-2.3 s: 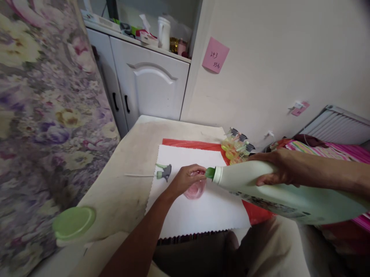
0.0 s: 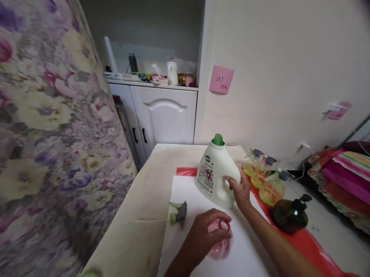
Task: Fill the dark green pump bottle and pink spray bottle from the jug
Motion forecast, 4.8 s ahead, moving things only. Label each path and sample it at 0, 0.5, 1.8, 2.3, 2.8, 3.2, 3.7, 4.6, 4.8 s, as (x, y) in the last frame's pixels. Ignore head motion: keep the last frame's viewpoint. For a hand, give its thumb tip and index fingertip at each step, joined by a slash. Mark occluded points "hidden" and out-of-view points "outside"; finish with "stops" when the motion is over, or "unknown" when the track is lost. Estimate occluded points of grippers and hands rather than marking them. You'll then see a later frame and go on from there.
pink spray bottle: (220, 239) (222, 239) (220, 235) (221, 235) (221, 235) (222, 236) (227, 240) (263, 271) outside
grey and green trigger spray head: (179, 214) (179, 214) (184, 204) (198, 176) (223, 185) (229, 205) (230, 208) (250, 221) (257, 225)
left hand: (231, 235)/(232, 222) (232, 234)/(232, 219) (178, 216)/(183, 207) (212, 197)/(203, 180) (235, 203)/(226, 189) (239, 225)/(230, 209) (238, 226)/(229, 211) (261, 243)/(249, 220) (271, 248)/(255, 224)
right hand: (227, 176)/(233, 165) (246, 207)/(249, 191) (220, 258)/(225, 217) (219, 259)/(225, 217) (220, 259)/(226, 216) (220, 257)/(227, 215) (224, 260)/(227, 217) outside/(251, 238) outside/(257, 239)

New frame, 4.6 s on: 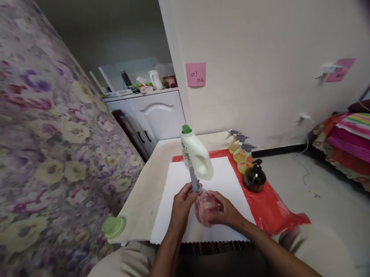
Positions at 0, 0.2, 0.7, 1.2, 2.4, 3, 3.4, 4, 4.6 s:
pink spray bottle: (206, 209) (211, 211) (220, 222) (224, 228) (229, 225) (232, 227) (228, 225) (221, 217) (223, 218)
grey and green trigger spray head: (195, 181) (199, 182) (206, 186) (209, 184) (211, 188) (213, 190) (215, 191) (200, 188) (202, 188)
left hand: (198, 191)/(198, 181) (203, 193)/(200, 183) (207, 196)/(208, 188) (208, 196)/(207, 187) (213, 197)/(208, 188) (215, 196)/(214, 191) (217, 197)/(214, 192) (207, 192)/(206, 188) (208, 193)/(209, 189)
right hand: (208, 221)/(205, 193) (214, 224)/(208, 193) (226, 227)/(214, 197) (233, 225)/(212, 201) (232, 204)/(216, 211) (228, 200)/(215, 216) (227, 198)/(215, 209) (227, 204)/(214, 203) (226, 202)/(215, 205)

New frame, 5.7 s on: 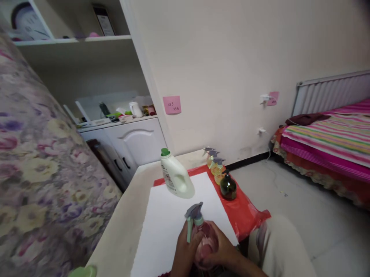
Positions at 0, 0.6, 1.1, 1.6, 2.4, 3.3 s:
pink spray bottle: (205, 245) (238, 204) (237, 205) (236, 206) (232, 208) (232, 208)
grey and green trigger spray head: (195, 212) (236, 185) (235, 187) (235, 187) (231, 191) (231, 191)
left hand: (200, 230)/(198, 216) (188, 232)/(188, 227) unknown
right hand: (205, 264)/(200, 225) (234, 210)/(242, 193) (234, 211)/(240, 192) (234, 212)/(242, 192) (188, 188)/(191, 180) (170, 190)/(173, 185)

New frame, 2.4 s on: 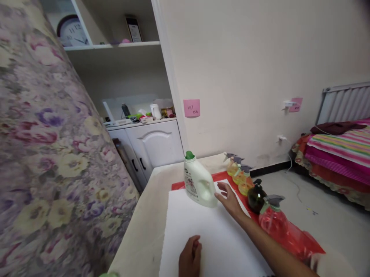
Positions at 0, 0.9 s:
right hand: (216, 194)/(217, 185) (202, 194)/(202, 189)

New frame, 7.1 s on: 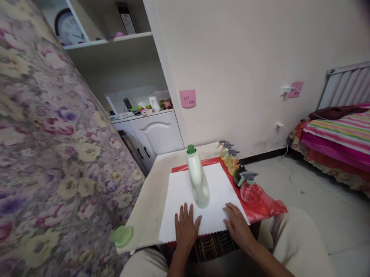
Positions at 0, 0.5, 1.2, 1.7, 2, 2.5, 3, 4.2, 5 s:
right hand: (226, 220)/(222, 209) (221, 224)/(215, 210) stops

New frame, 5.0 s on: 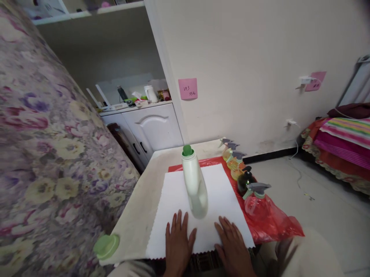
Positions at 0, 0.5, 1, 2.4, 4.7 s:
left hand: (192, 229)/(187, 214) (193, 232)/(189, 215) (193, 233)/(189, 216) (192, 224)/(188, 210) (201, 234)/(194, 223)
right hand: (219, 241)/(215, 224) (221, 247)/(217, 226) (224, 250)/(216, 227) (219, 248)/(216, 220) (226, 237)/(213, 223)

